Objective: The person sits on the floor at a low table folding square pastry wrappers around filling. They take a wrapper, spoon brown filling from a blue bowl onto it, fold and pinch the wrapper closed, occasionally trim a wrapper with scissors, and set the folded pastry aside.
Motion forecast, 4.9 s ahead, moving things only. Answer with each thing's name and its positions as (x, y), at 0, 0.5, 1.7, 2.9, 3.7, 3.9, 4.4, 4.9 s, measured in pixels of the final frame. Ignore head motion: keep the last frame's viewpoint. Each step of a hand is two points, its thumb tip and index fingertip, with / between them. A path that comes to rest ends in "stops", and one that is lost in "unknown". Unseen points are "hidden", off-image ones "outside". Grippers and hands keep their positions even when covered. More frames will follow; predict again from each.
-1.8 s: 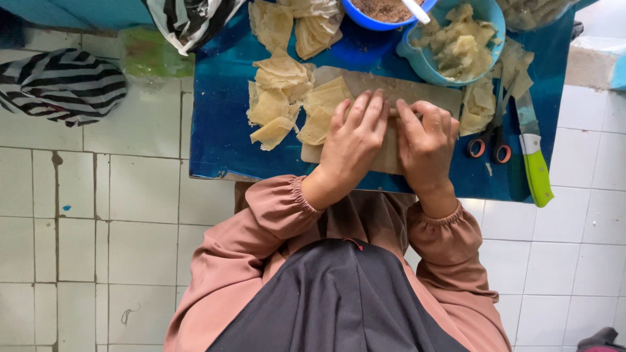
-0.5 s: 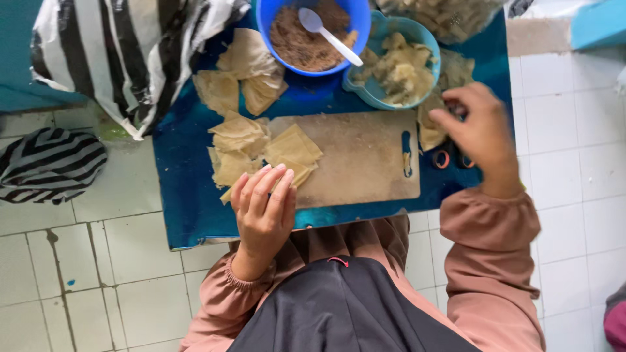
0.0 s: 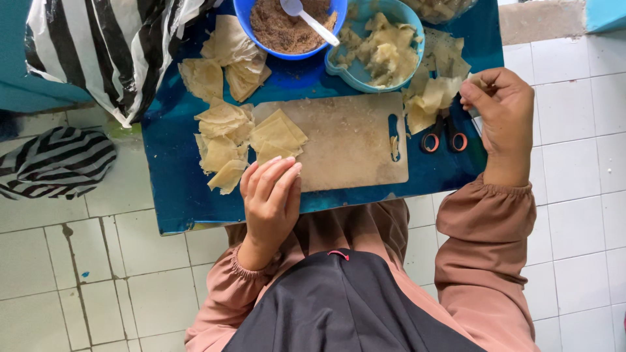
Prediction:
triangular pastry wrapper: hidden hidden (220, 157) (336, 156) (342, 156) (350, 156) (345, 147) (335, 145)
torn wrapper scrap: hidden hidden hidden hidden hidden hidden (425, 98) (439, 120)
left hand: (297, 177)/(298, 164) (265, 177)/(261, 167) (216, 162)/(203, 158) (331, 165)/(335, 149) (334, 154)/(334, 142) (341, 151)/(341, 141) (336, 137)/(340, 117) (392, 148)/(390, 122)
right hand: (465, 83)/(466, 79) (462, 79)/(467, 76) (225, 154)/(217, 146) (349, 156)/(348, 143) (356, 152)/(353, 143) (359, 149)/(359, 148) (406, 122)/(414, 118) (474, 108)/(463, 110)

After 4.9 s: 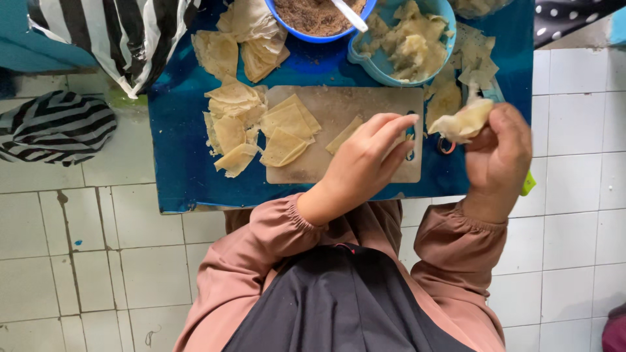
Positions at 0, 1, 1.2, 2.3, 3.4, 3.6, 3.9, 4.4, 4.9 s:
torn wrapper scrap: (460, 122) (407, 148) (405, 153) (460, 169) (395, 163) (394, 165) (387, 171) (382, 171) (377, 174)
left hand: (409, 146)/(411, 119) (397, 149)/(407, 138) (396, 153)/(402, 140) (420, 145)/(448, 113) (385, 173)/(382, 157) (390, 174)/(387, 166) (391, 184)/(387, 166) (383, 171)/(385, 160) (378, 171)/(383, 163)
right hand: (499, 113)/(486, 114) (476, 119)/(477, 95) (455, 136)/(455, 120) (481, 165)/(468, 159) (393, 167)/(394, 151) (399, 168)/(405, 154) (398, 174)/(401, 166) (394, 174)/(398, 166) (389, 172)/(396, 169)

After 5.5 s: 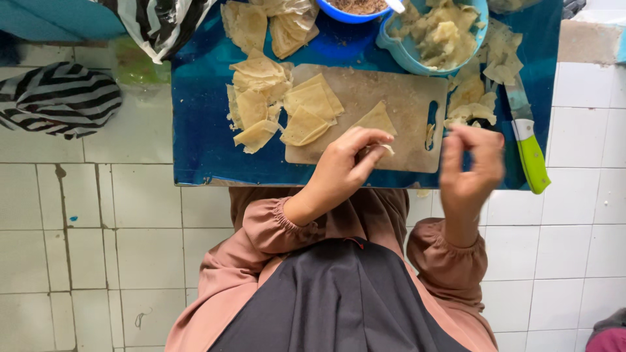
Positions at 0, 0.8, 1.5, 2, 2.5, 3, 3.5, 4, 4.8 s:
white plastic spoon: (395, 5) (395, 5) (395, 5) (395, 5) (395, 5) (395, 5) outside outside outside
left hand: (381, 152)/(387, 138) (366, 131)/(364, 120) (364, 133)/(351, 121) (358, 126)/(353, 121) (360, 124)/(353, 119) (364, 130)/(355, 125) (365, 132)/(359, 127) (367, 132)/(358, 130) (363, 131)/(353, 128)
right hand: (442, 139)/(448, 131) (403, 126)/(407, 116) (423, 74)/(431, 65) (414, 130)/(386, 103) (413, 129)/(380, 102) (441, 98)/(433, 70) outside outside outside

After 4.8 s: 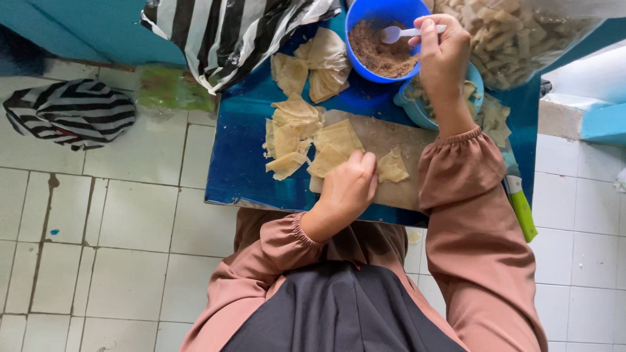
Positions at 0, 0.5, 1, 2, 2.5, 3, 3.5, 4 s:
white plastic spoon: (411, 32) (402, 40) (442, 74) (453, 154) (406, 57) stops
left hand: (378, 171)/(369, 168) (379, 170)/(370, 168) (377, 170)/(368, 166) (388, 170)/(382, 167) (386, 172)/(386, 172) (386, 179)/(395, 176) (385, 172)/(383, 170) (383, 174)/(384, 162)
right hand: outside/(415, 4) (423, 7)/(407, 11) (482, 69)/(462, 65) (490, 158)/(471, 150) (425, 33)/(437, 28) (403, 177)/(408, 174) (398, 172)/(404, 164) (399, 172)/(402, 160)

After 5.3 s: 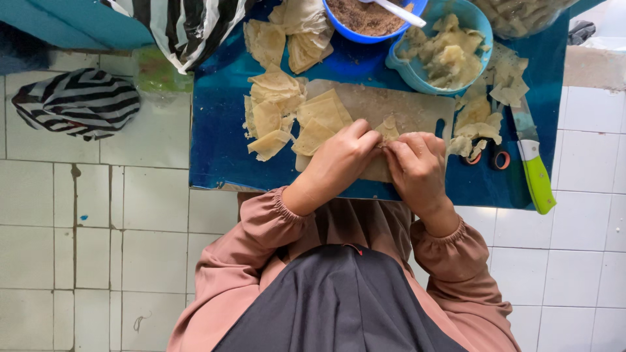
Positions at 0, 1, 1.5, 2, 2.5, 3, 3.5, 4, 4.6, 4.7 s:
triangular pastry wrapper: (386, 134) (387, 132) (385, 130) (389, 128) (391, 125) (394, 122) (380, 112) hidden hidden hidden
left hand: (374, 149)/(374, 144) (381, 131)/(379, 128) (374, 145)/(381, 135) (382, 130)/(381, 124) (382, 136)/(391, 119) (377, 136)/(385, 113) (317, 131)/(314, 99) (229, 128)/(209, 108) (225, 123)/(220, 111) (229, 126)/(222, 113)
right hand: (386, 149)/(389, 143) (392, 139)/(396, 136) (391, 136)/(392, 133) (389, 139)/(395, 131) (395, 138)/(399, 128) (403, 133)/(400, 119) (389, 120)/(389, 110) (538, 33)/(536, 30) (269, 120)/(261, 115) (266, 115)/(265, 108)

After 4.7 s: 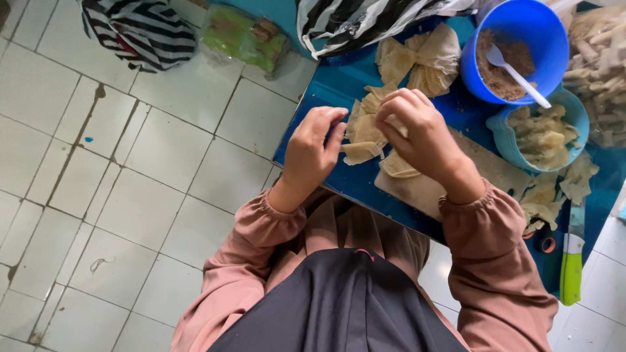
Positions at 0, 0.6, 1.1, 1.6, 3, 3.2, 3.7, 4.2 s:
pale folded pastry wrapper: (395, 123) (393, 117) (430, 167) (452, 197) (459, 207) (461, 206) (469, 199) (468, 201)
black and orange scissors: (543, 231) (543, 231) (543, 231) (543, 231) (543, 231) (543, 229) (613, 234) (576, 224)
small ragged wrapper scrap: hidden hidden hidden (526, 225) (526, 225) (524, 240) (583, 259) (551, 242)
left hand: (340, 123)/(342, 109) (373, 131)/(375, 116) (412, 166)/(422, 164) (441, 196)/(448, 195) (455, 213)/(460, 210) (458, 210)/(463, 209) (469, 200)/(477, 199) (469, 201)/(477, 198)
right hand: (374, 126)/(378, 119) (402, 116)/(406, 107) (459, 173)/(450, 159) (462, 214)/(467, 215) (520, 240)/(545, 233) (529, 248)/(543, 246) (601, 262)/outside (556, 242)/(599, 229)

